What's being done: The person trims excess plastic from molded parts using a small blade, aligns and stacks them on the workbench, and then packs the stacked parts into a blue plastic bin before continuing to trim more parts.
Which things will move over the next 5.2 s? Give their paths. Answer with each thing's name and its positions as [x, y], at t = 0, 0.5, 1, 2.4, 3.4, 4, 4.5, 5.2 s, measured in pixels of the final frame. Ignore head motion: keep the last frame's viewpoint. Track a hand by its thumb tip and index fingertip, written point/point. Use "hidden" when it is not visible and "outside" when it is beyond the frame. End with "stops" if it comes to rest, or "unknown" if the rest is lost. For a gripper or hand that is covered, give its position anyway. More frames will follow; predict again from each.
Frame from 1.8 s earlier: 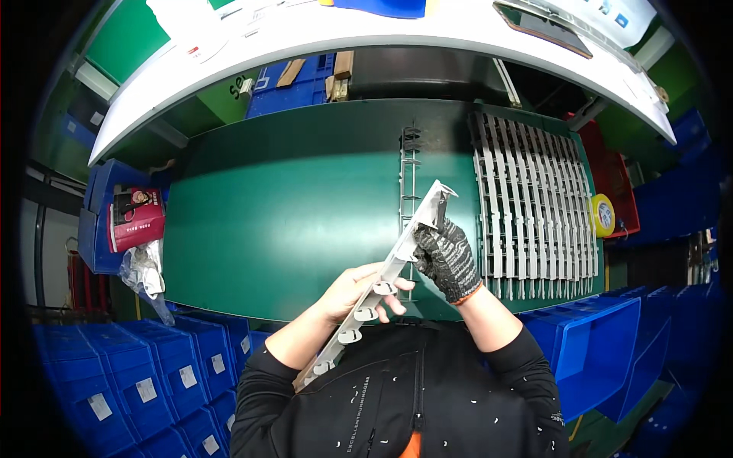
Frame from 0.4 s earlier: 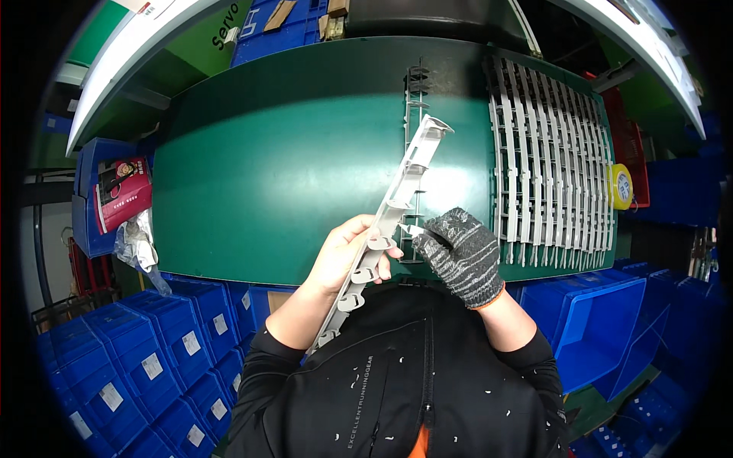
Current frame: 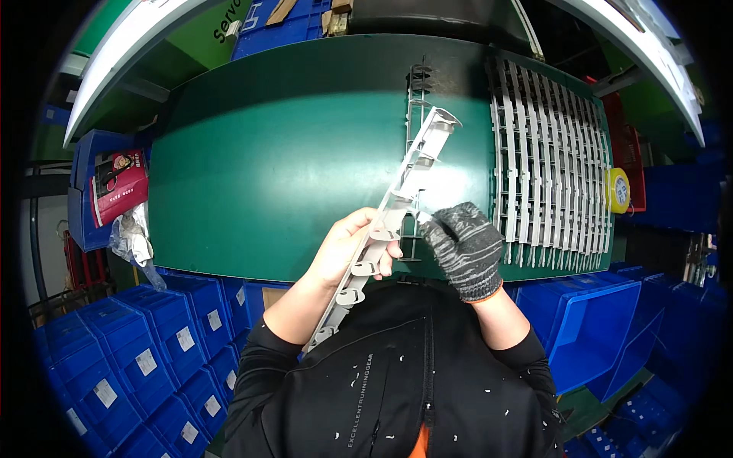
long gray plastic molded part: [384, 226] [387, 231] [389, 232] [446, 223] [443, 228] [440, 223] [448, 209] [450, 215]
small trimming blade: [421, 218] [443, 214] [424, 226] [467, 214] [471, 213] [457, 217] hidden hidden
left hand: [376, 220]/[388, 223] [380, 222]/[396, 229] [381, 221]/[394, 229] [386, 245]/[402, 234] [392, 251]/[407, 240] [392, 241]/[402, 245] [399, 244]/[398, 240] [403, 259]/[405, 250]
right hand: [433, 226]/[440, 220] [452, 220]/[449, 221] [433, 237]/[439, 231] [472, 222]/[464, 219] [472, 220]/[463, 215] [459, 222]/[448, 223] [473, 210]/[474, 189] [468, 205]/[460, 199]

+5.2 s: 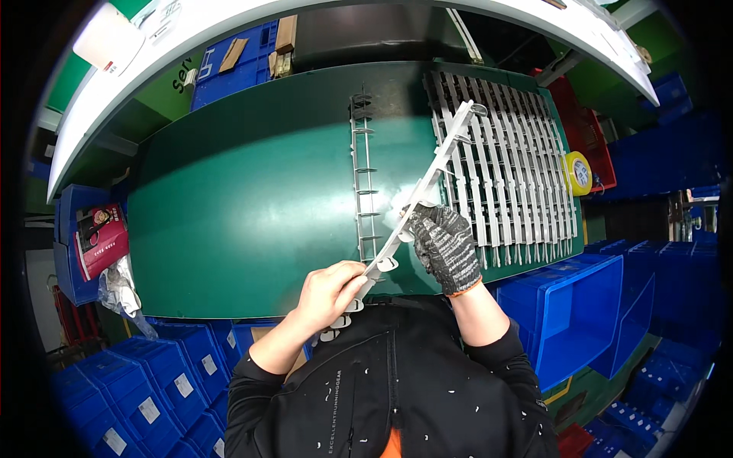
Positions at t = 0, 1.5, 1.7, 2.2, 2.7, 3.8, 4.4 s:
long gray plastic molded part: [397, 232] [396, 198] [436, 187] [367, 162] [386, 145] [345, 177] [318, 183]
small trimming blade: hidden [399, 214] [391, 219] [367, 234] [375, 260] [357, 237] [360, 215]
left hand: [362, 280]/[362, 272] [373, 261]/[367, 245] [348, 261]/[339, 226] [336, 243]/[346, 247] [343, 237]/[344, 243] [315, 230]/[332, 224] [315, 247]/[316, 234]
right hand: [412, 220]/[405, 216] [393, 229]/[392, 219] [401, 221]/[397, 212] [378, 242]/[374, 236] [378, 260]/[377, 281] [363, 244]/[363, 244] [356, 230]/[372, 214]

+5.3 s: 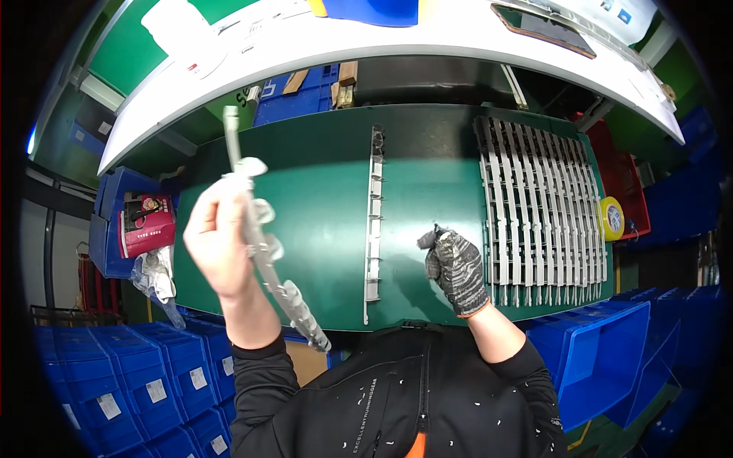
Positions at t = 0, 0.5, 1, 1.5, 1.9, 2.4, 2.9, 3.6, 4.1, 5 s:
long gray plastic molded part: [263, 250] [358, 295] [359, 304] [363, 300] [364, 300] [365, 299] [365, 299] [365, 299] [367, 298] [201, 217]
small trimming blade: [436, 230] [395, 259] [421, 257] [399, 266] [402, 266] [402, 266] [402, 266] [402, 266] [408, 267] [369, 249]
left hand: [229, 191]/[236, 178] [378, 243]/[387, 249] [387, 254]/[393, 262] [386, 250]/[392, 257] [386, 250]/[394, 258] [389, 251]/[396, 257] [388, 252]/[396, 258] [387, 252]/[395, 258] [388, 252]/[396, 258] [85, 281]/[105, 297]
right hand: [435, 240]/[421, 251] [395, 275]/[398, 269] [422, 260]/[427, 257] [399, 281]/[395, 269] [401, 281]/[399, 267] [400, 280]/[396, 266] [399, 281]/[396, 265] [398, 281]/[395, 266] [405, 280]/[401, 270] [366, 263]/[365, 259]

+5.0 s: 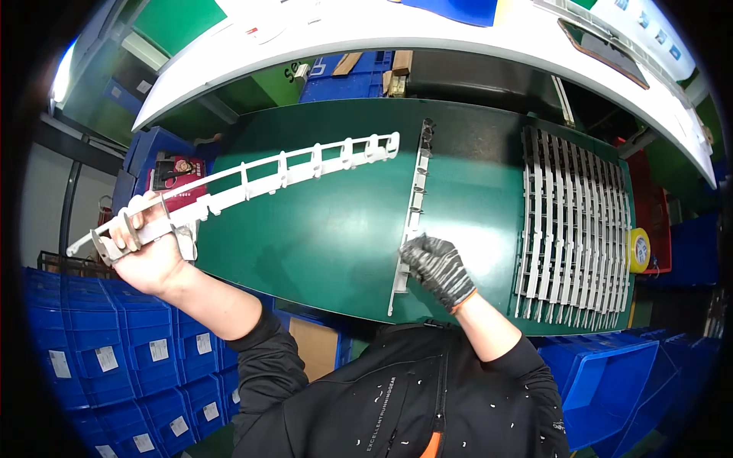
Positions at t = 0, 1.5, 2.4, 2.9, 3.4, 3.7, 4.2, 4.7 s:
long gray plastic molded part: [246, 183] [411, 253] [410, 257] [419, 250] [420, 253] [419, 260] [500, 228] [483, 197]
small trimming blade: [407, 240] [435, 256] [442, 250] [456, 234] [449, 252] [486, 224] [590, 194] [450, 262]
left hand: [104, 235]/[124, 253] [415, 222]/[429, 233] [416, 226]/[429, 236] [428, 235]/[418, 255] [434, 241]/[422, 256] [431, 243]/[419, 261] [396, 266]/[398, 271] [410, 241]/[405, 267]
right hand: [402, 254]/[401, 250] [441, 268]/[448, 264] [447, 263]/[453, 263] [467, 246]/[462, 248] [455, 262]/[445, 271] [480, 238]/[471, 238] [595, 198]/[590, 191] [457, 274]/[454, 273]

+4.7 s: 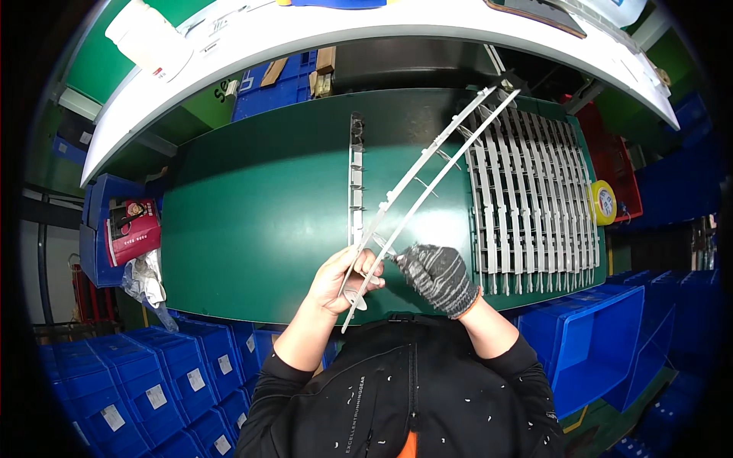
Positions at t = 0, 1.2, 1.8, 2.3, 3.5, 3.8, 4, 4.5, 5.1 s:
long gray plastic molded part: [356, 204] [356, 204] [344, 213] [315, 219] [255, 242] [361, 240] [380, 253] [397, 263] [399, 224]
long gray plastic molded part: [418, 183] [399, 207] [409, 216] [439, 186] [413, 210] [412, 224] [414, 235] [420, 246] [411, 220]
small trimming blade: [396, 256] [412, 238] [424, 248] [447, 228] [423, 235] [429, 245] [438, 251] [448, 260] [421, 258]
left hand: [350, 243]/[351, 270] [406, 284]/[399, 271] [339, 234]/[318, 224] [310, 240]/[301, 243] [282, 275]/[273, 260] [361, 252]/[362, 239] [380, 248]/[384, 240] [390, 253]/[394, 245] [402, 254]/[397, 245]
right hand: [406, 267]/[404, 266] [401, 256]/[418, 231] [419, 258]/[422, 246] [443, 243]/[449, 227] [424, 247]/[431, 237] [421, 259]/[425, 253] [424, 268]/[424, 258] [429, 277]/[426, 262] [416, 269]/[427, 250]

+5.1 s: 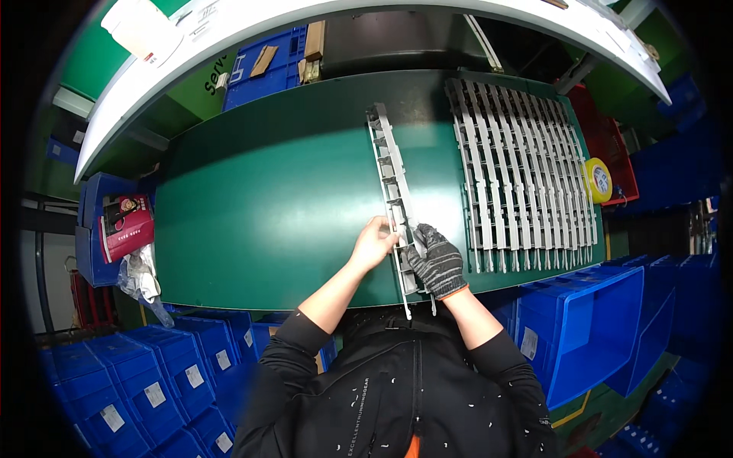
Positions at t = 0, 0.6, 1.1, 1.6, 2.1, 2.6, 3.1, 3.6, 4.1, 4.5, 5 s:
long gray plastic molded part: [391, 197] [412, 168] [447, 166] hidden hidden hidden hidden hidden hidden hidden hidden
long gray plastic molded part: [404, 197] [419, 168] [454, 166] hidden hidden hidden hidden hidden hidden hidden hidden
small trimming blade: [416, 236] [410, 250] [380, 256] [355, 262] [355, 262] [355, 262] hidden hidden hidden hidden hidden
stack of gray plastic molded parts: [496, 172] [496, 172] [496, 172] [489, 167] [489, 165] [455, 179] [441, 174] [538, 191] [596, 318] [570, 333] [566, 328]
left hand: [396, 234]/[391, 225] [424, 187]/[407, 175] [460, 173]/[442, 160] [475, 180]/[430, 159] [473, 182]/[429, 161] [436, 197]/[394, 176] [408, 185]/[379, 169] [515, 210]/[485, 172] [592, 307]/[598, 276] [568, 321]/[569, 300] [546, 319]/[554, 299]
right hand: [410, 247]/[421, 228] [403, 266]/[410, 243] [386, 293]/[382, 275] [511, 190]/[521, 175] [504, 186]/[518, 170] [474, 192]/[494, 178] [455, 188]/[483, 170] [553, 231]/[574, 218] [584, 331]/[586, 343] [562, 341]/[556, 352] [554, 338]/[550, 352]

